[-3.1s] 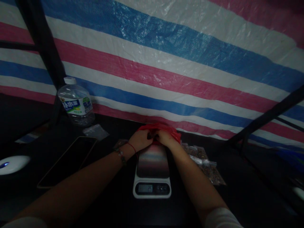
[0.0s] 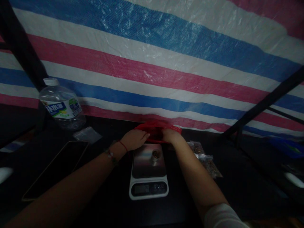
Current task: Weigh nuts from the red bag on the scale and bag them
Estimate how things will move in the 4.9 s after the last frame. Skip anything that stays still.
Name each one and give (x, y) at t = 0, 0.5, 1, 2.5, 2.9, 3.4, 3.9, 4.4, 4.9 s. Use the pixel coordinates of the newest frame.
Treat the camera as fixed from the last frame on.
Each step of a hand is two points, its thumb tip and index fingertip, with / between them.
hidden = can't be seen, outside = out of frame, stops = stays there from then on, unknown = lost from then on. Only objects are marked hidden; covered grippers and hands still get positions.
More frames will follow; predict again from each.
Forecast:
red plastic bag: (157, 130) (152, 130) (151, 128) (152, 128) (152, 127) (152, 127) (153, 128) (154, 128) (151, 131)
left hand: (149, 134)/(146, 139) (137, 133)/(137, 135) (145, 141)/(148, 144) (151, 139)/(151, 141) (150, 140)/(151, 141) (148, 140)/(150, 141) (157, 151)/(159, 149) (156, 155)/(161, 155) (157, 152)/(161, 155)
right hand: (161, 139)/(158, 133) (159, 137)/(154, 126) (156, 142)/(152, 140) (153, 140)/(150, 139) (154, 139)/(150, 139) (155, 139)/(152, 140) unknown

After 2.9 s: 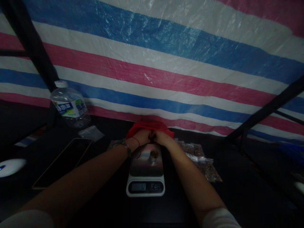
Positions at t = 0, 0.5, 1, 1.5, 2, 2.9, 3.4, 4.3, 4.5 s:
small clear cup: (153, 156) (153, 156) (153, 156) (153, 156) (154, 156) (147, 151) (143, 149) stops
left hand: (150, 140)/(151, 141) (148, 140)/(150, 142) (155, 151)/(157, 149) (153, 155)/(159, 156) (155, 152)/(158, 155) (149, 153)/(151, 151) (148, 153)/(148, 145) (148, 155)/(145, 148) (148, 155)/(145, 148)

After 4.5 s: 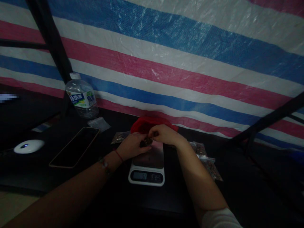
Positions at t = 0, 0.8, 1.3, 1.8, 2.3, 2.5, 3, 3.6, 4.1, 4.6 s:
small clear zip bag of nuts: (121, 137) (121, 137) (121, 137) (123, 136) (114, 128) (112, 127) (109, 129) (107, 137) (130, 146) (134, 148)
left hand: (150, 148)/(148, 141) (149, 149)/(149, 138) (133, 132)/(131, 124) (129, 143)/(132, 133) (119, 117)/(118, 115) (114, 113)/(115, 114) (111, 112)/(118, 118) (118, 119)/(121, 117) (142, 145)/(142, 135) (147, 149)/(145, 139)
right hand: (154, 138)/(149, 139) (156, 138)/(154, 139) (155, 161)/(151, 163) (159, 134)/(156, 132) (167, 138)/(164, 136) (168, 138)/(165, 136) (167, 139)/(163, 136) (150, 145)/(151, 134) (150, 144)/(152, 137) (145, 144)/(147, 133)

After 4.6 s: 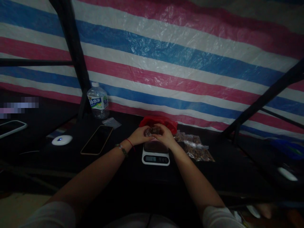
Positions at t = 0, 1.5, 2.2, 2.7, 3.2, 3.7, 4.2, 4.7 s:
small clear cup: (154, 131) (155, 132) (157, 137) (155, 137) (153, 137) hidden hidden hidden
small clear zip bag of nuts: (148, 132) (149, 132) (141, 133) (145, 131) (144, 131) (145, 129) (155, 130) (153, 131)
left hand: (154, 139)/(152, 132) (154, 139)/(153, 131) (144, 123)/(146, 122) (153, 143)/(153, 127) (152, 141)/(152, 127) (152, 137)/(149, 120) (150, 134)/(149, 119) (155, 137)/(155, 128)
right hand: (153, 135)/(153, 127) (158, 134)/(156, 124) (157, 140)/(155, 129) (147, 137)/(144, 135) (149, 133)/(148, 132) (149, 134)/(147, 133) (160, 126)/(158, 128) (158, 132)/(156, 129)

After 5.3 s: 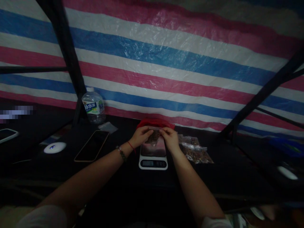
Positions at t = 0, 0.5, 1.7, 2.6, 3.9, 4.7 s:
small clear zip bag of nuts: (153, 137) (166, 133) (158, 140) (156, 141) (176, 146) (175, 147)
left hand: (154, 131)/(155, 130) (156, 144)/(159, 139) (154, 133)/(154, 134) (155, 135)/(155, 136) (146, 130)/(147, 132) (145, 131)/(147, 135)
right hand: (159, 131)/(159, 132) (171, 126)/(170, 127) (161, 132)/(161, 134) (157, 135)/(157, 138) (181, 144)/(181, 137) (177, 138)/(178, 132)

